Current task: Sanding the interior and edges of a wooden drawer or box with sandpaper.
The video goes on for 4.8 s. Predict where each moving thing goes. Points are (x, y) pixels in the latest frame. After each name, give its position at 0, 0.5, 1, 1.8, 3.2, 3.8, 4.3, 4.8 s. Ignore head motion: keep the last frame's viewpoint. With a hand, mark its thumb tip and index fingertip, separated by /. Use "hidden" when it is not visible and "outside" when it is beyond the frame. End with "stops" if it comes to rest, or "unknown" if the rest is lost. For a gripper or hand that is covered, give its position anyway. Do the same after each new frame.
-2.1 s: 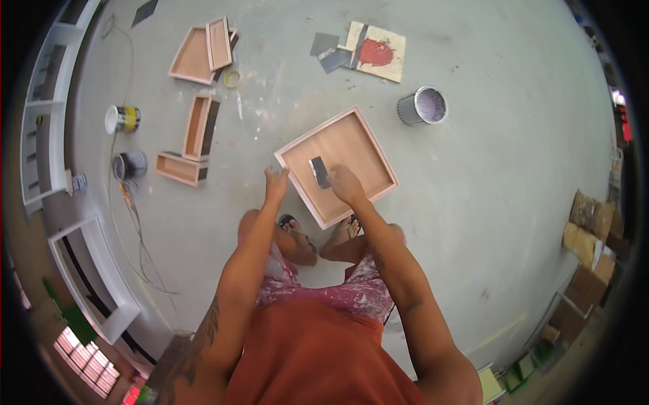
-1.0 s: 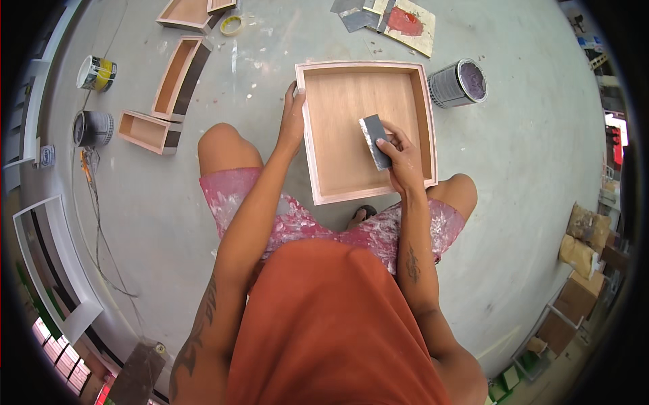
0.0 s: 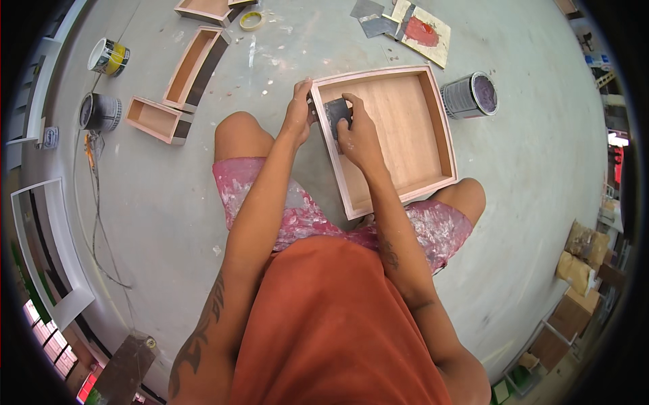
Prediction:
folded gray sandpaper: (338, 115) (329, 95) (331, 119) (335, 128) (332, 96) (331, 124) (324, 91) (334, 90)
left hand: (307, 79)/(316, 82) (312, 82)/(326, 83) (303, 86)/(320, 85) (298, 87)/(318, 85) (306, 83)/(328, 83) (294, 90)/(316, 89) (301, 84)/(325, 84) (310, 80)/(329, 80)
right hand: (337, 117)/(344, 102) (324, 94)/(339, 81) (323, 112)/(333, 103) (325, 120)/(338, 107) (324, 97)/(337, 85) (321, 125)/(333, 113) (320, 98)/(332, 85) (325, 91)/(339, 81)

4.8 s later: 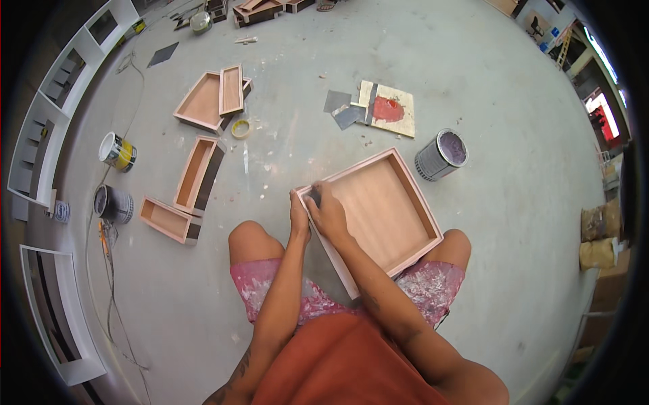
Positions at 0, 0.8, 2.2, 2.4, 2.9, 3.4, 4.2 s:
large square wooden drawer: (370, 218) (369, 217) (359, 223) (360, 224) (358, 220) (358, 223) (365, 220)
folded gray sandpaper: (314, 195) (309, 194) (390, 247) (391, 258) (369, 270) (332, 206) (303, 197)
left hand: (293, 188)/(310, 184) (291, 191)/(307, 188) (285, 192)/(294, 190) (293, 192)/(294, 191) (286, 183)/(287, 183) (305, 220)/(285, 199) (322, 229)/(295, 200)
right hand: (307, 198)/(317, 186) (305, 199)/(315, 185) (388, 240)/(393, 221) (390, 257)/(395, 237) (368, 268)/(370, 251) (330, 213)/(328, 196) (325, 215)/(304, 200)

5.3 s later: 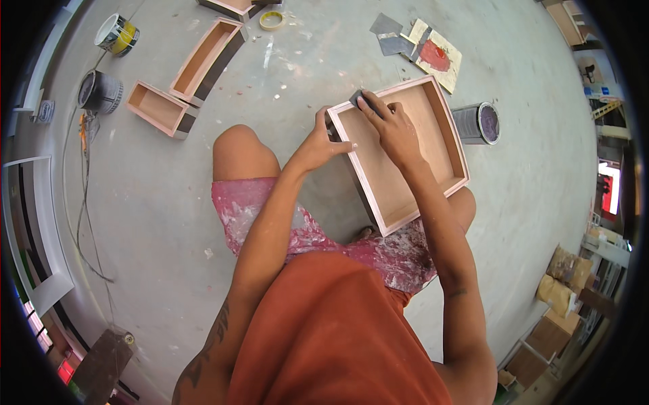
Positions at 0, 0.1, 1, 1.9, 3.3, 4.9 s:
folded gray sandpaper: (358, 99) (336, 105) (355, 98) (351, 95) (338, 93) (332, 100)
left hand: (355, 145)/(330, 106) (356, 146)/(331, 106) (355, 141)/(333, 101) (354, 134)/(332, 98) stops
right hand: (372, 127)/(355, 102) (358, 132)/(336, 107) (366, 123)/(348, 99) (363, 119)/(344, 96) (357, 115)/(334, 92) (357, 121)/(338, 97)

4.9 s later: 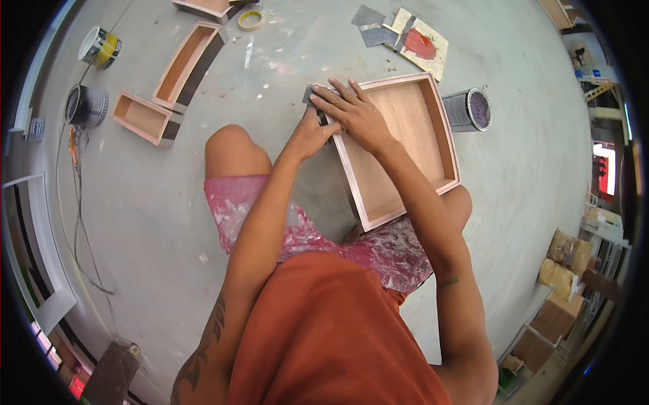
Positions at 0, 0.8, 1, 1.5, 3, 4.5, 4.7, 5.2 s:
folded gray sandpaper: (313, 96) (382, 73) (340, 84) (395, 75) (341, 86) (379, 72) (340, 86) (381, 75)
right hand: (341, 115)/(319, 92) (379, 101)/(369, 74) (366, 107)/(354, 81) (385, 107)/(382, 76) (360, 107)/(355, 80) (379, 103)/(372, 76) (367, 110)/(357, 83) (371, 100)/(370, 77)

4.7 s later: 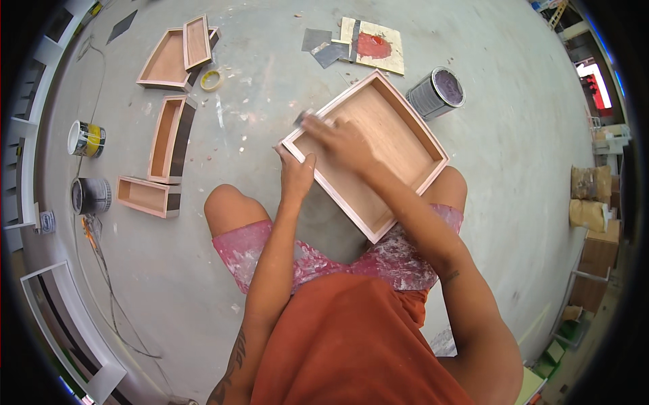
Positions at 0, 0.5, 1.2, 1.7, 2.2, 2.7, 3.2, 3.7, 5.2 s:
folded gray sandpaper: (304, 119) (338, 96) (318, 110) (338, 94) (344, 87) (356, 81) (371, 77) (369, 73) (365, 76)
right hand: (336, 132)/(318, 111) (336, 122)/(329, 101) (347, 121)/(333, 102) (360, 110)/(344, 88) (356, 114)/(339, 92) (362, 109)/(349, 85) (364, 105)/(356, 80) (371, 100)/(365, 74) (370, 98)/(364, 73)

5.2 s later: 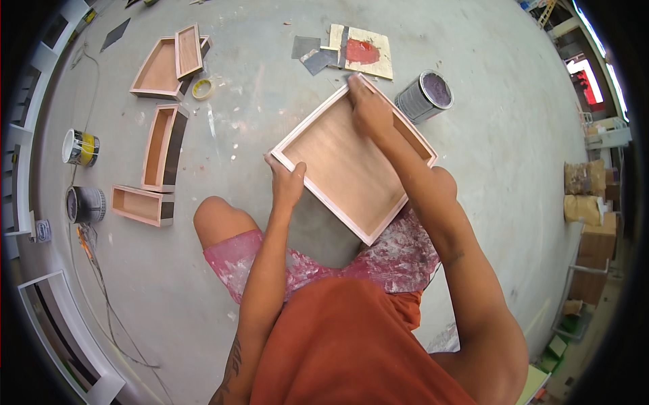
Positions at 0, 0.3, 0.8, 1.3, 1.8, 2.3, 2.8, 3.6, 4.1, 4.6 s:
large square wooden drawer: (354, 158) (355, 158) (355, 158) (350, 158) (362, 156) (358, 158) (359, 156) (355, 158) (367, 155) (349, 158)
folded gray sandpaper: (352, 79) (355, 75) (354, 74) (325, 93) (362, 75) (298, 126) (339, 87) (294, 123) (339, 91) (298, 114)
right hand: (357, 102)/(351, 77) (359, 103)/(353, 78) (355, 97)/(353, 74) (347, 113)/(337, 86) (359, 105)/(351, 78) (320, 144)/(302, 120) (340, 126)/(326, 95) (327, 140)/(305, 116) (343, 125)/(338, 103) (331, 132)/(308, 110)

